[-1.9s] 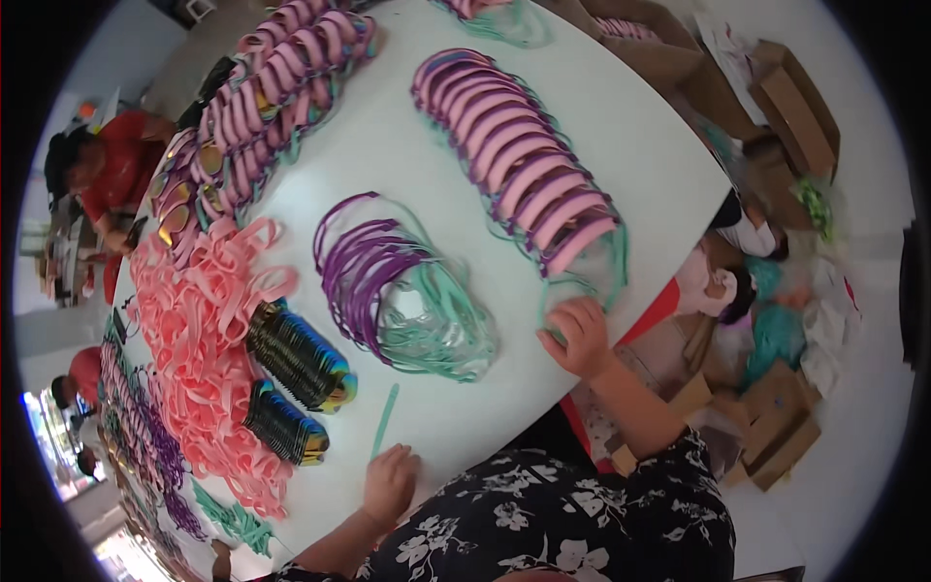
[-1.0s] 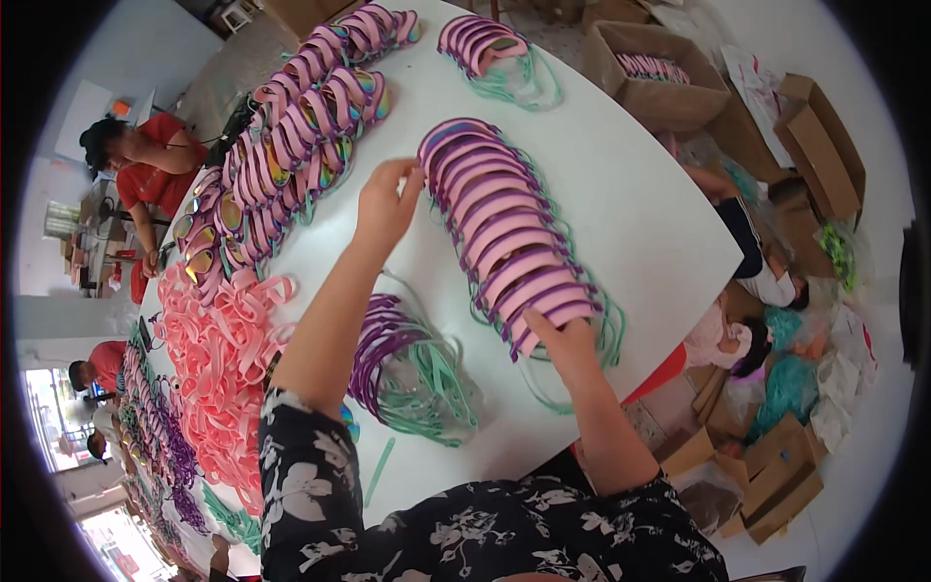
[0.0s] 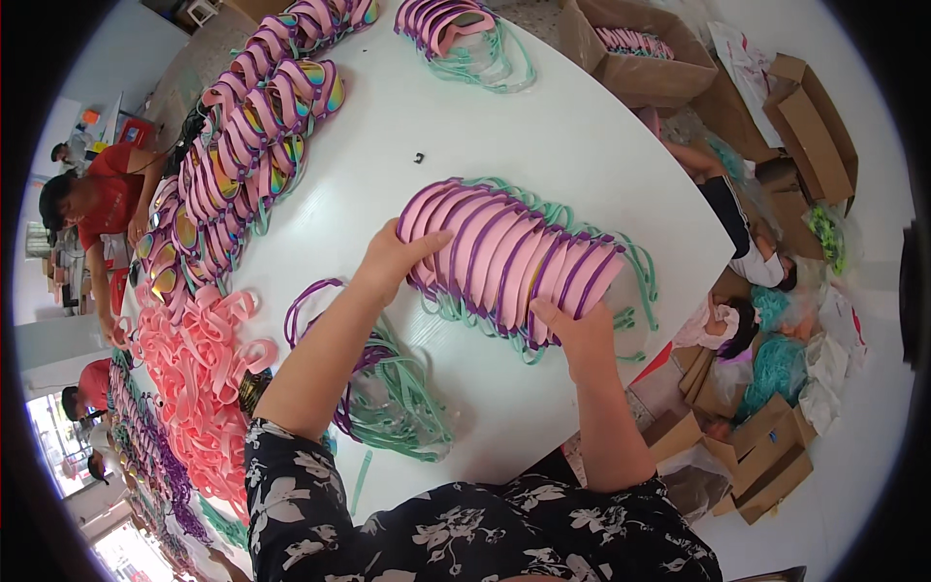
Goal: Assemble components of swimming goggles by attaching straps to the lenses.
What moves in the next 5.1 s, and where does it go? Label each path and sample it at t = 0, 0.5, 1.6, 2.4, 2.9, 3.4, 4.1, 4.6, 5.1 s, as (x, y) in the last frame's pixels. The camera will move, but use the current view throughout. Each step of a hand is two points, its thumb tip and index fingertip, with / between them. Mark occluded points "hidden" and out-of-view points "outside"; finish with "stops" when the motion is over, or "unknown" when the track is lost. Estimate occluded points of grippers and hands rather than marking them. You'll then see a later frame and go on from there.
long stack of pink and purple goggles: (509, 262) (589, 218) (512, 81) (545, 77) (535, 72) stops
left hand: (448, 236)/(425, 223) (548, 183)/(514, 152) (484, 36)/(447, 19) (585, 126)/(577, 80) (287, 458)/(266, 442) (380, 523)/(368, 519) (375, 521)/(366, 521) (350, 509)/(342, 509) (350, 509)/(346, 510)
right hand: (539, 302)/(556, 275) (612, 279)/(637, 254) (562, 97)/(561, 95) (594, 201)/(618, 181) (510, 423)/(509, 411) (521, 437)/(525, 431) (520, 422)/(532, 418) (493, 412)/(520, 403) (493, 405)/(519, 397)

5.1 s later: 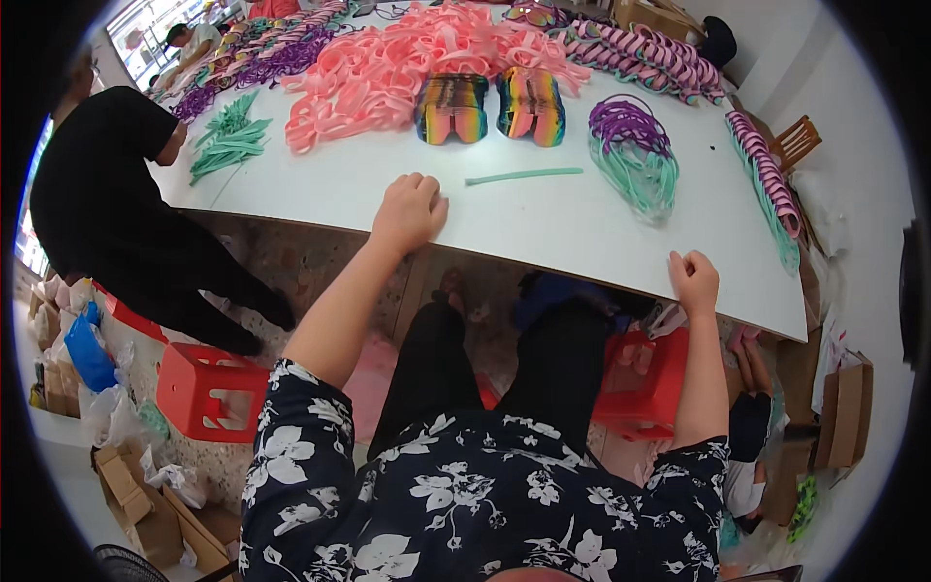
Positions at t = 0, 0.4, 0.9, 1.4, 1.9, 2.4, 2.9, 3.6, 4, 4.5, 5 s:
rainbow mirrored lens: hidden hidden hidden hidden hidden hidden hidden hidden (537, 128) (548, 135) (536, 148)
left hand: (443, 200)/(435, 197) (458, 204)/(448, 202) (460, 207)/(449, 201) (463, 213)/(449, 210) (458, 210)/(445, 211) (436, 209)/(428, 211) (433, 204)/(426, 206) (440, 206)/(431, 208) (445, 207)/(436, 210) (431, 197)/(428, 193) (316, 150)/(315, 131)
right hand: (674, 257)/(687, 274) (687, 257)/(698, 274) (686, 260)/(696, 272) (696, 277)/(703, 293) (694, 272)/(701, 293) (689, 267)/(694, 280) (627, 179)/(641, 164) (569, 151)/(586, 128) (543, 138)/(546, 115) (553, 149)/(566, 126) (544, 165)/(558, 144)

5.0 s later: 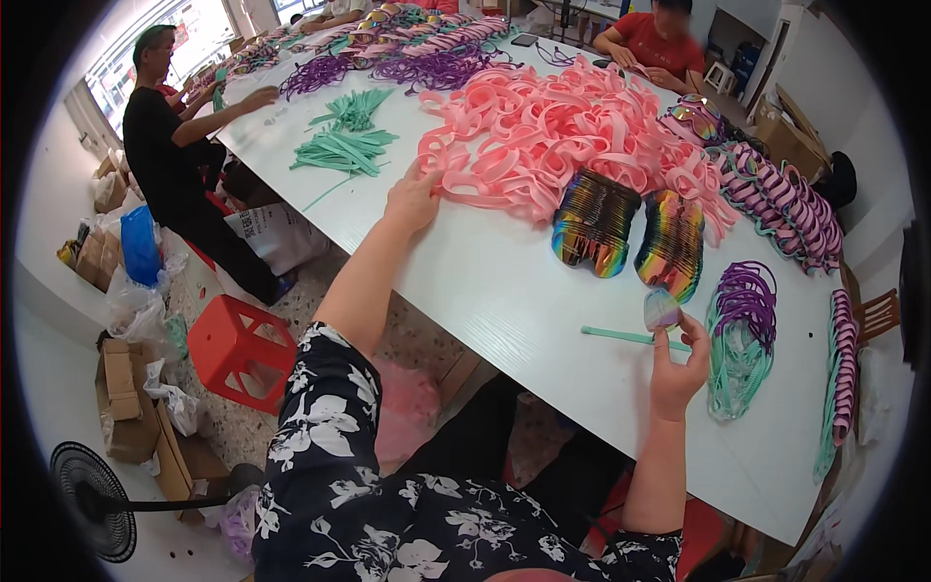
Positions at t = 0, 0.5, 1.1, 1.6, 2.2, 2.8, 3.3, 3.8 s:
rainbow mirrored lens: (662, 310) (666, 304) (667, 303) (677, 355) (579, 502) (599, 489) (555, 464) (558, 457)
pink rubber goggle gasket: hidden hidden (504, 196) (510, 263) (537, 462) (566, 443) (552, 434) (556, 437)
left hand: (434, 194)/(439, 172) (439, 116)/(436, 114) (493, 187)/(482, 176) (483, 267)/(478, 255) (531, 408)/(519, 430) (527, 397)/(546, 405) (547, 424)/(547, 416) (546, 426)/(545, 419)
right hand: (661, 331)/(685, 316) (663, 326)/(686, 315) (661, 324)/(683, 314) (662, 369)/(684, 359) (592, 503)/(577, 476) (601, 499)/(603, 468) (556, 484)/(579, 465) (561, 481)/(587, 466)

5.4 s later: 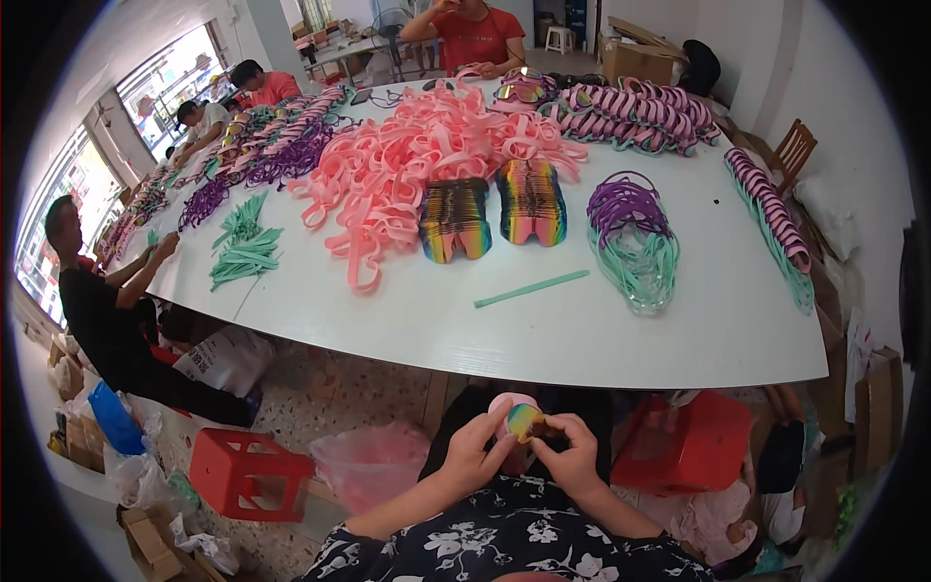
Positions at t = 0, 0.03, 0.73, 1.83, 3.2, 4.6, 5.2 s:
rainbow mirrored lens: (525, 422) (526, 421) (523, 424) (516, 429) (553, 441) (515, 418) (524, 422)
pink rubber goggle gasket: (508, 409) (509, 408) (507, 408) (500, 415) (541, 436) (499, 407) (507, 410)
left hand: (513, 436)/(509, 401) (513, 436)/(509, 401) (510, 434)/(509, 404) (504, 435)/(501, 409) (547, 281)/(543, 244) (496, 423)/(501, 399) (509, 425)/(513, 401)
right hand: (535, 440)/(545, 420) (536, 440)/(545, 420) (532, 441)/(543, 421) (525, 447)/(534, 426) (557, 452)/(569, 425) (524, 438)/(534, 416) (530, 442)/(541, 420)

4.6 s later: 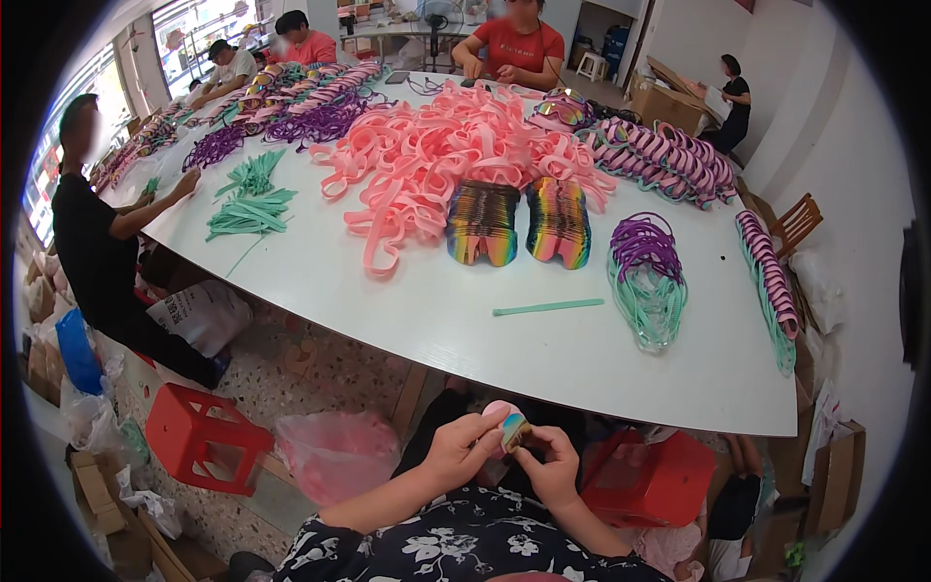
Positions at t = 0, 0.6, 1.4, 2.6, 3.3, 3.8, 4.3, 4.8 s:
rainbow mirrored lens: (514, 431) (521, 435) (524, 438) (511, 444) (503, 443) (505, 442) (561, 392) (617, 361)
pink rubber goggle gasket: (499, 418) (507, 422) (508, 421) (496, 435) (488, 440) (494, 445) (543, 391) (601, 368)
left hand: (498, 434)/(506, 410) (511, 437)/(518, 414) (507, 442)/(516, 414) (507, 470)/(523, 419) (508, 473)/(519, 428) (501, 473)/(514, 425) (560, 426)/(572, 368) (472, 263)/(467, 229)
right hand: (515, 451)/(529, 431) (520, 456)/(535, 435) (521, 456)/(535, 438) (519, 461)/(536, 444) (515, 462)/(527, 443) (530, 453)/(523, 415) (566, 415)/(578, 373) (612, 384)/(621, 344)

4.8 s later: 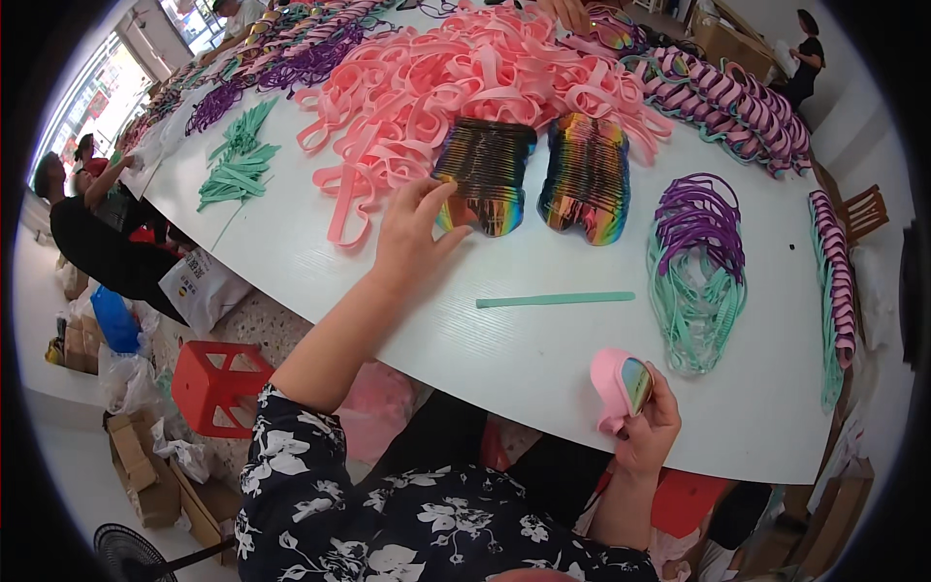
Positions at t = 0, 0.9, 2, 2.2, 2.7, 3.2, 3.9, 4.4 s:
rainbow mirrored lens: (634, 383) (633, 379) (634, 378) (633, 379) (632, 381) (632, 381) (628, 374) (620, 367)
pink rubber goggle gasket: (612, 388) (610, 384) (610, 384) (610, 384) (609, 385) (609, 385) (605, 379) (598, 371)
right hand: (621, 412)/(646, 361) (624, 405)/(645, 359) (622, 403)/(645, 361) (620, 404)/(646, 360) (620, 405)/(646, 362) (621, 404)/(643, 361) (616, 393)/(641, 357) (611, 392)/(635, 354)

